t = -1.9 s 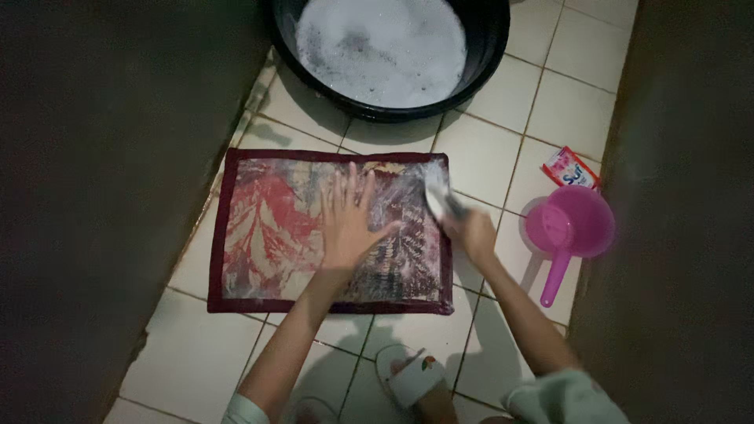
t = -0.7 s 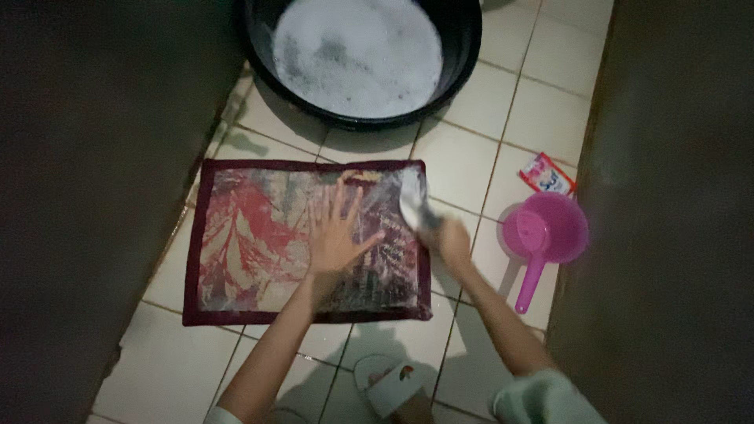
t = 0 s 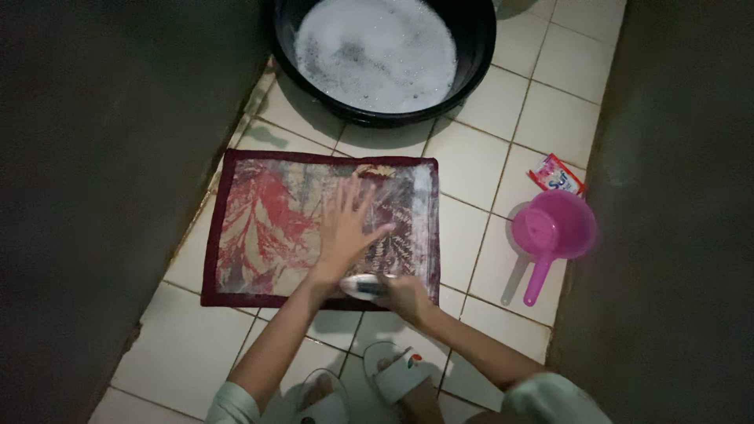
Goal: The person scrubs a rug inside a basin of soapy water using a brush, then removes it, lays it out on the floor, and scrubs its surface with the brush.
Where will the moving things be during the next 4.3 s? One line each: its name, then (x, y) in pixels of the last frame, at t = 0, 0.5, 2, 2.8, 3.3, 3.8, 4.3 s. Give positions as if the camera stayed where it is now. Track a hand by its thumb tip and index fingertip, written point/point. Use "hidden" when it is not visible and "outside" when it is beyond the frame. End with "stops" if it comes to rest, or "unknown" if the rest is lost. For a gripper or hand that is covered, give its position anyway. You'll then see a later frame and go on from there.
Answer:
white scrub brush with dark handle: (366, 286) (438, 192) (301, 157) (313, 156) (421, 157) (401, 203) (408, 188)
left hand: (393, 227)/(373, 183) (373, 215)/(354, 173) (326, 200)/(299, 161) (331, 199)/(304, 159) (342, 193)/(314, 153) (383, 129)/(367, 89) (391, 99)/(375, 65)
right hand: (383, 298)/(385, 285) (438, 209)/(453, 190) (311, 176)/(327, 161) (321, 173)/(334, 158) (424, 177)/(442, 171) (404, 227)/(414, 204) (415, 78)/(415, 88)

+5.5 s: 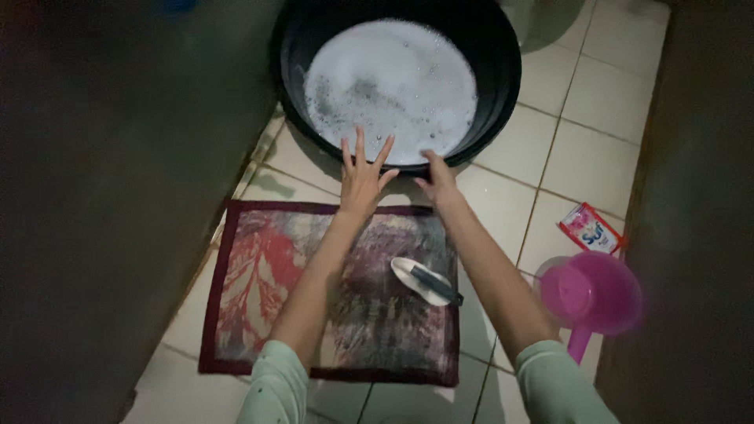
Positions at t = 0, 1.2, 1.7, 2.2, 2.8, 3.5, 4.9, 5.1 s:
white scrub brush with dark handle: (424, 281) (418, 356) (447, 266) (439, 307) (441, 375) (434, 303) (426, 235) (423, 284)
left hand: (397, 171)/(391, 134) (371, 294)/(360, 253) (366, 298)/(356, 260) (365, 301)/(356, 261) (357, 290)/(338, 244) (356, 301)/(335, 257) (365, 317)/(346, 272) (367, 317)/(348, 273)
right hand: (425, 154)/(428, 156) (427, 364)/(434, 340) (441, 269)/(456, 253) (438, 318)/(456, 303) (445, 380)/(451, 353) (430, 309)/(448, 306) (420, 238)/(446, 234) (422, 290)/(444, 289)

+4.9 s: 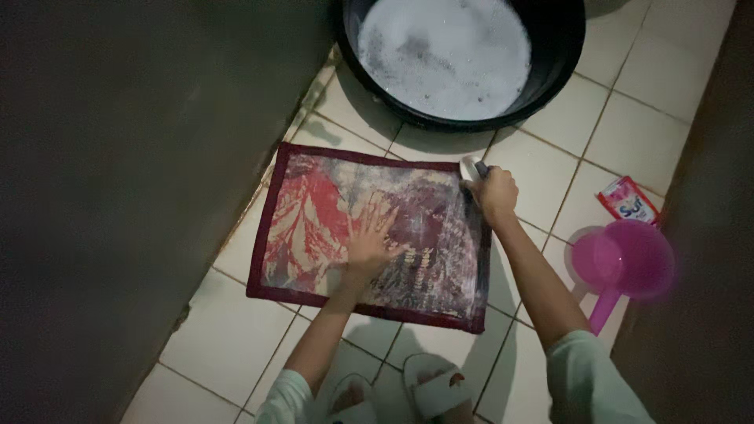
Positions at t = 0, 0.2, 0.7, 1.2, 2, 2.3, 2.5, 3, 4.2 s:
white scrub brush with dark handle: (475, 174) (466, 219) (468, 231) (409, 171) (399, 170) (454, 171) (480, 173) (505, 172) (482, 212)
left hand: (407, 249)/(393, 208) (410, 248)/(395, 208) (408, 250)/(395, 210) (410, 249)/(396, 209) (408, 246)/(395, 208) (409, 244)/(394, 204) (409, 243)/(395, 205) (409, 245)/(379, 205) (407, 245)/(376, 203)
right hand: (464, 183)/(487, 182) (460, 230)/(480, 232) (465, 244)/(478, 233) (407, 183)/(418, 169) (396, 183)/(412, 173) (441, 174)/(455, 165) (470, 182)/(491, 185) (495, 188)/(514, 190) (473, 222)/(487, 221)

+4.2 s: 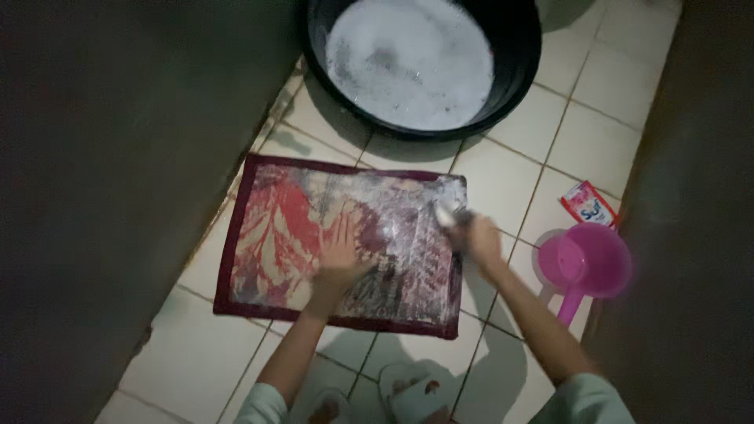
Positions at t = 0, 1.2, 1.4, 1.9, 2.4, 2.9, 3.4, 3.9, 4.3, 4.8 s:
white scrub brush with dark handle: (451, 219) (413, 251) (459, 202) (415, 218) (384, 254) (420, 232) (454, 236) (434, 290) (398, 282) (451, 258)
left hand: (380, 256)/(348, 215) (354, 245)/(347, 221) (355, 247)/(347, 220) (358, 247)/(346, 222) (357, 245)/(350, 221) (355, 250)/(351, 224) (356, 249)/(352, 223) (356, 250)/(353, 220) (355, 249)/(352, 220) (358, 260)/(354, 233)
right hand: (443, 229)/(457, 228) (418, 270)/(426, 263) (452, 215)/(467, 210) (411, 235)/(422, 228) (384, 270)/(398, 253) (417, 244)/(433, 239) (447, 246)/(469, 241) (432, 302)/(442, 293) (398, 298)/(414, 284) (444, 271)/(464, 266)

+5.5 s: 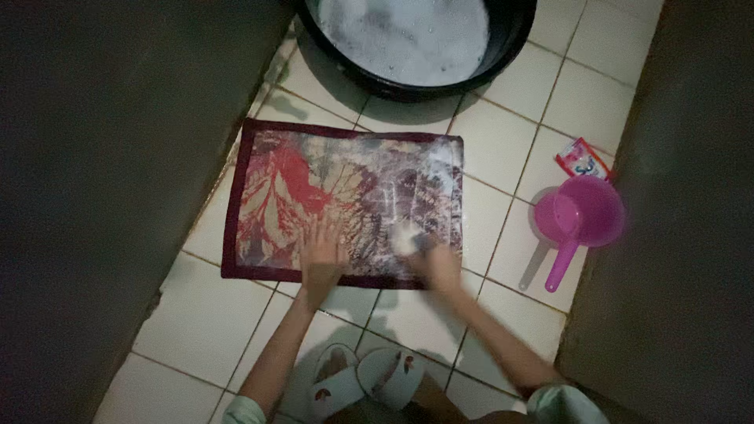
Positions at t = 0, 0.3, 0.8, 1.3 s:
white scrub brush with dark handle: (412, 241) (418, 257) (387, 272) (386, 215)
left hand: (342, 241)/(340, 213) (332, 243)/(330, 214) (337, 241)/(332, 216) (346, 249)/(320, 218)
right hand: (409, 258)/(424, 250) (420, 272)/(421, 259) (386, 288)/(400, 275) (392, 234)/(396, 220)

